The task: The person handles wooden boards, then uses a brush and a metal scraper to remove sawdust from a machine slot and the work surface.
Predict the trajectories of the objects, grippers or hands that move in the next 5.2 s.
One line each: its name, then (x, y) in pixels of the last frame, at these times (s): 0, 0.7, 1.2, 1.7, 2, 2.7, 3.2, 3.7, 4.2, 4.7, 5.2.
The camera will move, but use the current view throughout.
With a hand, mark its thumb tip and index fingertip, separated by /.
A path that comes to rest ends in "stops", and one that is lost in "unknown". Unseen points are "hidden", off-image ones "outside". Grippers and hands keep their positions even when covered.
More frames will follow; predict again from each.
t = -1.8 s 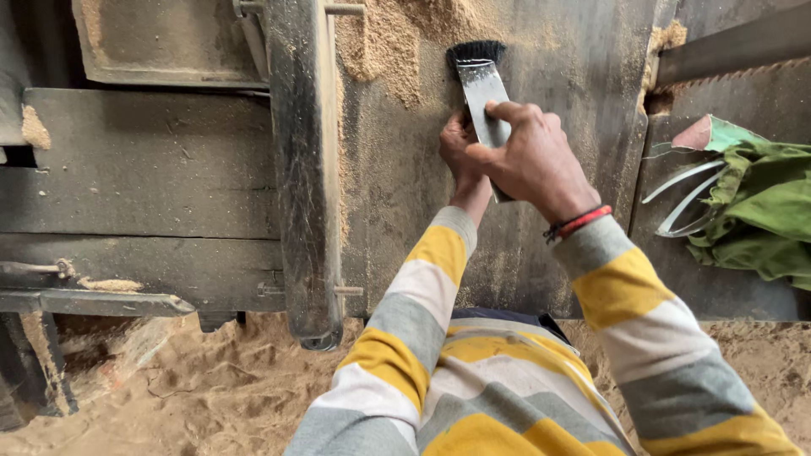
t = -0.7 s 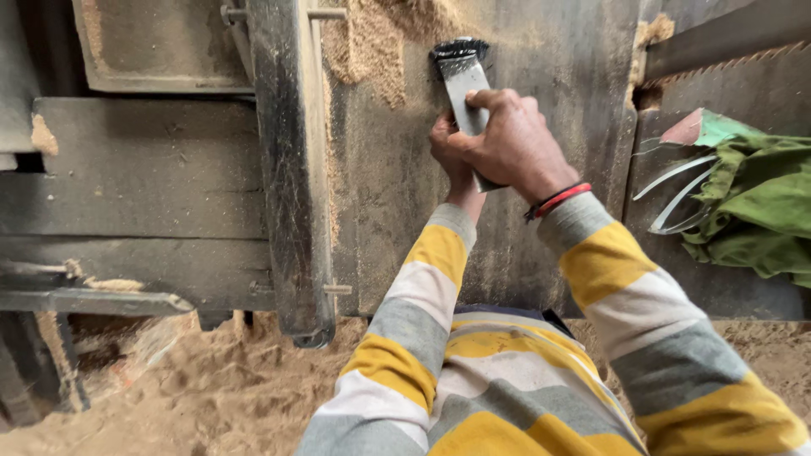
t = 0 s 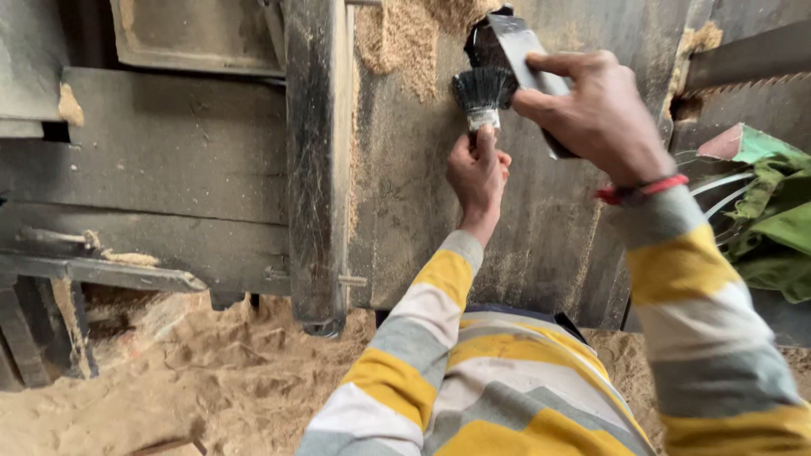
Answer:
red-handled paintbrush: (483, 114) (476, 111) (468, 110) (481, 117) (479, 112) (462, 111) (480, 139) (471, 131) (458, 141) (450, 136) (457, 148)
flat metal scraper: (535, 82) (509, 147) (499, 123) (504, 188) (482, 178) (479, 144) (531, 189) (510, 164) (499, 110) (490, 163) (509, 167)
left hand: (489, 127)/(497, 145) (495, 134)/(495, 131) (487, 140)/(494, 143) (485, 152)/(488, 159) (477, 157)/(485, 153) (483, 157)/(488, 160) (489, 154)/(494, 173) (485, 149)/(492, 161) (468, 154)/(479, 169) (469, 157)/(474, 167) (465, 162)/(477, 173)
right hand: (528, 104)/(537, 65) (503, 178)/(512, 133) (492, 158)/(507, 115) (492, 219)/(504, 167) (469, 215)/(481, 160) (467, 179)/(480, 128) (518, 214)/(528, 167) (495, 189)/(507, 146) (493, 130)/(508, 88) (477, 197)/(493, 152) (493, 184)/(508, 148)

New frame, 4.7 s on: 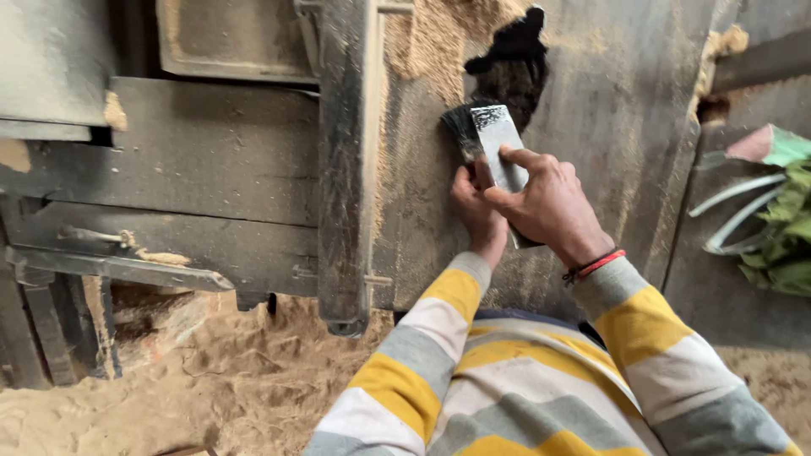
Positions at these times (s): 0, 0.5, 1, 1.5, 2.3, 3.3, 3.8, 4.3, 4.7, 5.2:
red-handled paintbrush: (468, 142) (474, 153) (476, 156) (469, 129) (470, 134) (454, 155) (454, 129) (462, 162) (461, 141) (457, 139)
flat metal scraper: (507, 165) (525, 168) (496, 117) (482, 176) (478, 182) (509, 212) (473, 186) (490, 147) (476, 216) (460, 189)
left hand: (486, 161)/(490, 171) (482, 165)/(494, 177) (486, 167)/(494, 186) (478, 177)/(485, 173) (479, 173)/(487, 176) (460, 182)/(446, 174) (471, 182)/(465, 190) (473, 183)/(470, 199) (453, 181)/(466, 177) (464, 189)/(469, 192)
right hand: (494, 196)/(510, 155) (509, 184)/(524, 151) (484, 145)/(496, 100) (473, 213)/(482, 161) (466, 212)/(475, 164) (499, 240)/(502, 188) (466, 215)/(474, 169) (484, 169)/(491, 129) (463, 250)/(473, 197) (447, 222)/(461, 171)

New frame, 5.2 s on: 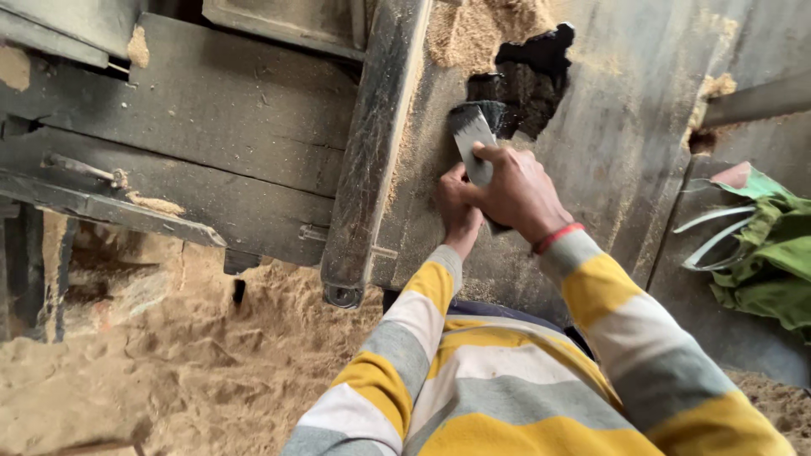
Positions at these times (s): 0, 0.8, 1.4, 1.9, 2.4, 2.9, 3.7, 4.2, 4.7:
red-handled paintbrush: (479, 124) (474, 142) (479, 132) (480, 151) (480, 150) (477, 125) (474, 168) (533, 196) (437, 77)
flat metal scraper: (480, 162) (504, 156) (507, 185) (507, 126) (514, 151) (489, 165) (557, 212) (585, 198) (555, 71)
left hand: (478, 173)/(482, 176) (490, 165)/(485, 183) (487, 168)/(486, 178) (487, 169)/(486, 183) (491, 173)/(490, 195) (489, 180)/(481, 190) (466, 198)/(453, 205) (521, 217)/(505, 218) (432, 103)/(421, 121)
right hand: (466, 190)/(482, 147) (492, 177)/(507, 148) (496, 198)/(505, 168) (494, 135)/(507, 106) (492, 166)/(512, 136) (478, 199)/(488, 158) (561, 216)/(539, 211) (580, 218)/(576, 207) (541, 98)/(564, 39)

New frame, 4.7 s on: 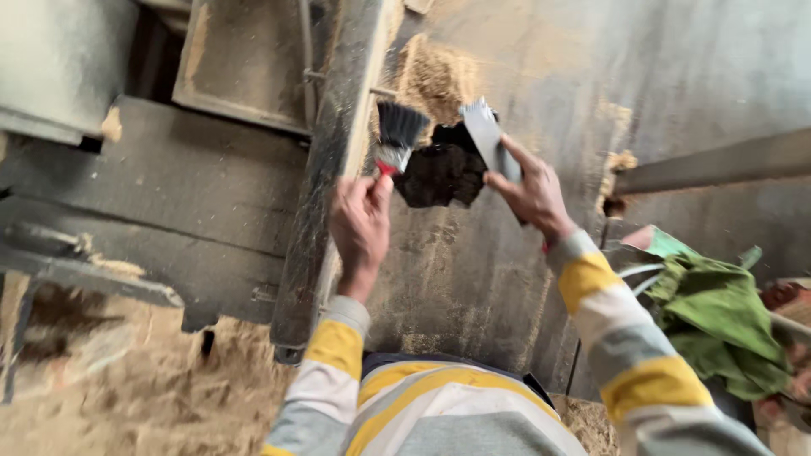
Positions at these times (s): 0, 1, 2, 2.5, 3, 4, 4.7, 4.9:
red-handled paintbrush: (394, 152) (335, 81) stops
flat metal scraper: (495, 152) (523, 70) (550, 126) (550, 113) (474, 127) (567, 143) (506, 102) (461, 142)
pile of sawdust: (436, 79) (436, 79) (464, 138) (454, 133) (449, 149) (469, 136) (469, 162) (446, 182)
left hand: (385, 181)/(377, 194) (427, 114)/(393, 79) (491, 128)/(480, 79) (491, 167)/(492, 114) (442, 145)/(417, 101) (521, 169)/(525, 119) (417, 158)/(386, 118) (416, 155)/(383, 116)
right hand: (484, 174)/(502, 126) (538, 96)/(527, 99) (549, 141)/(544, 126) (557, 138)/(558, 116) (500, 156)/(488, 132) (565, 156)/(563, 136) (523, 115)/(518, 109) (481, 150)/(470, 146)

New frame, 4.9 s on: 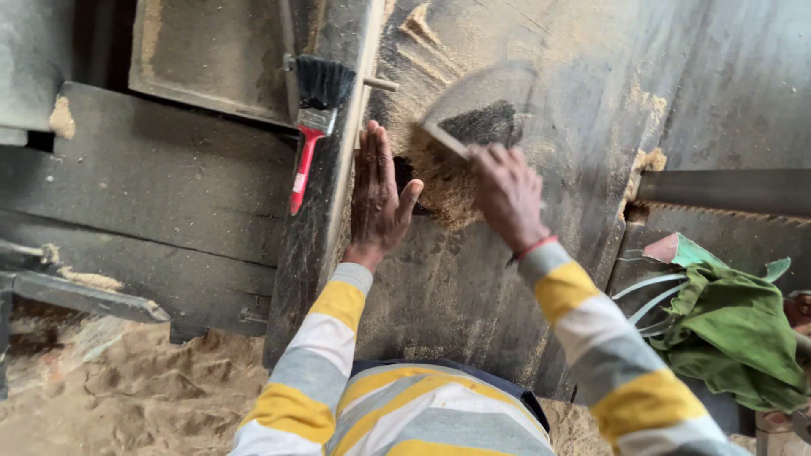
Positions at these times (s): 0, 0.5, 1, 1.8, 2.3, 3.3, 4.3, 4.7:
flat metal scraper: (466, 152) (500, 124) (504, 231) (461, 158) (501, 136) (458, 182) (527, 114) (475, 220)
pile of sawdust: (446, 184) (452, 196) (444, 193) (427, 184) (429, 191) (440, 134) (458, 167) (457, 160)
left hand: (416, 184)/(376, 130) (413, 183)/(376, 130) (405, 186)/(370, 133) (407, 195)/(369, 141) (404, 195)/(369, 143) (408, 199)/(370, 144) (414, 205)/(376, 145) (410, 207)/(373, 149)
right hand: (490, 163)/(477, 156) (517, 136)/(512, 126) (503, 234)/(503, 217) (481, 195)/(486, 145) (527, 175)/(510, 137) (465, 213)/(469, 174) (526, 153)/(536, 107) (511, 249)/(492, 219)

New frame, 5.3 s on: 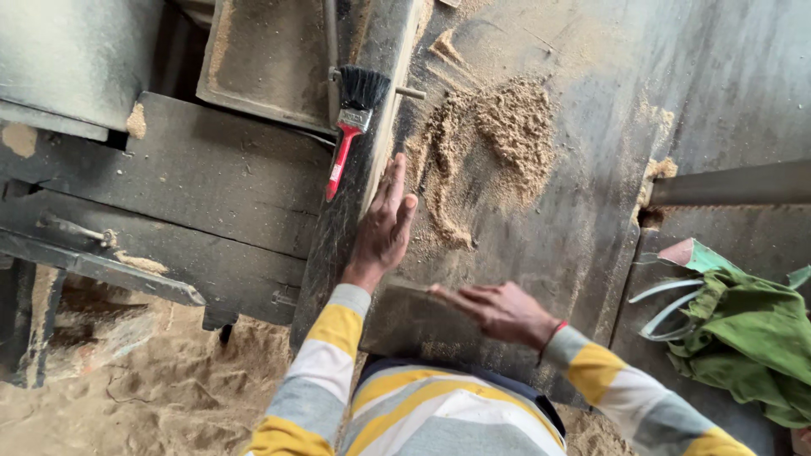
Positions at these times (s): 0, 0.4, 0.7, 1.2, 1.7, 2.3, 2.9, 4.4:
flat metal scraper: (433, 298) (466, 120) (450, 230) (445, 184) (484, 151) (540, 5) (533, 18) (429, 163)
pile of sawdust: (497, 146) (500, 93) (501, 54) (501, 54) (501, 54) outside outside (524, 5)
left hand: (408, 200)/(396, 152) (408, 187)/(403, 142) (399, 172)/(395, 121) (395, 162)/(388, 112) (428, 164)/(419, 119) (460, 158)/(443, 119) (466, 158)/(447, 121) (454, 251)/(432, 219)
right hand: (470, 299)/(431, 286) (500, 132)/(476, 109) (488, 236)/(452, 219) (472, 199)/(454, 175) (505, 175)/(502, 162) (568, 27)/(561, 33) (557, 25)/(558, 33) (428, 182)/(398, 152)

